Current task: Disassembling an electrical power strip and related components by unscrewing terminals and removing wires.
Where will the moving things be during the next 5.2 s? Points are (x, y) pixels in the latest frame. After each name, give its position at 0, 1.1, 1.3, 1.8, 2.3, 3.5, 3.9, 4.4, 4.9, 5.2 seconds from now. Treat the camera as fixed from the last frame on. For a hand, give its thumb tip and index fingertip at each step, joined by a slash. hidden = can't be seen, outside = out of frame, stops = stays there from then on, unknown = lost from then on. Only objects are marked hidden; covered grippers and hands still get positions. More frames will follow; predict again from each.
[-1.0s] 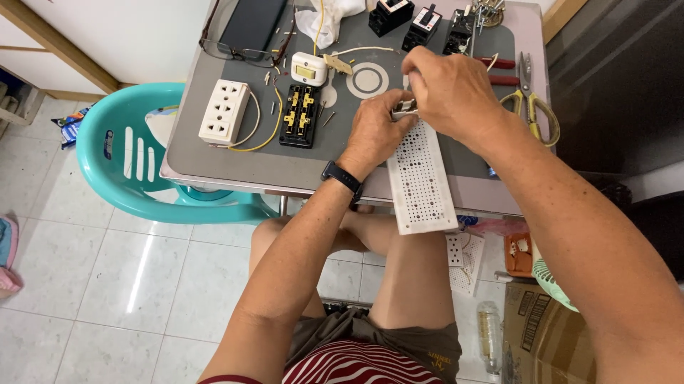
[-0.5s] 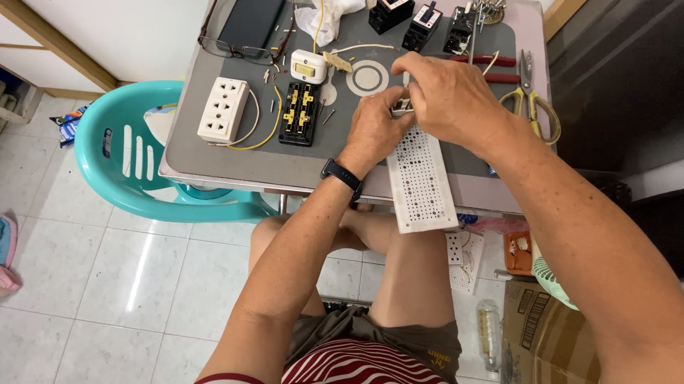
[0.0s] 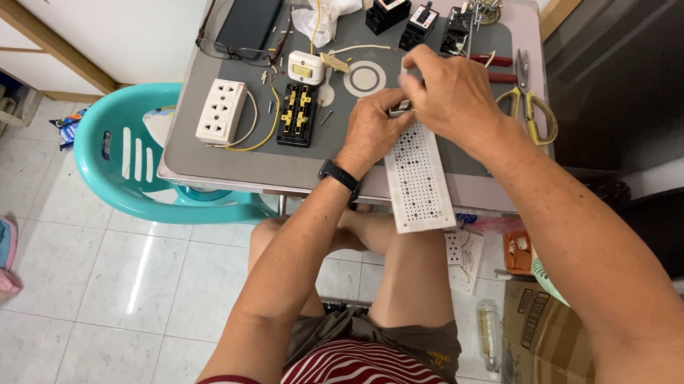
small white socket module with blue and white wires: (400, 108) (402, 107) (404, 107) (406, 101) (406, 80) hidden (323, 60) (242, 38) outside (158, 22)
small thin black-handled screwdriver: (406, 85) hidden hidden (468, 127) (425, 168) (429, 162) (444, 162) stops
left hand: (415, 112)/(419, 96) (412, 117)/(413, 97) (412, 117)/(418, 93) (409, 109)/(411, 86) (418, 89)/(418, 74) outside (327, 90)/(339, 82) (299, 28)/(320, 24) outside outside
right hand: (416, 75)/(410, 67) (422, 82)/(408, 65) (422, 78)/(412, 63) (453, 121)/(447, 106) (437, 174)/(425, 166) (433, 174)/(417, 167) (449, 172)/(433, 160) stops

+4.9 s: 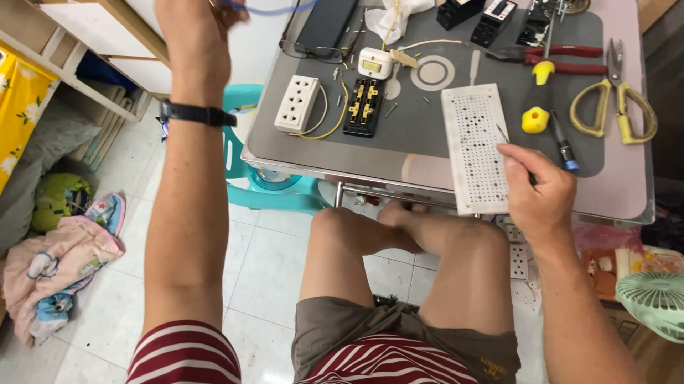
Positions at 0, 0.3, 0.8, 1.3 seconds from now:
small white socket module with blue and white wires: (222, 5) (258, 22) outside (390, 22)
left hand: outside outside outside (394, 10)/(395, 16)

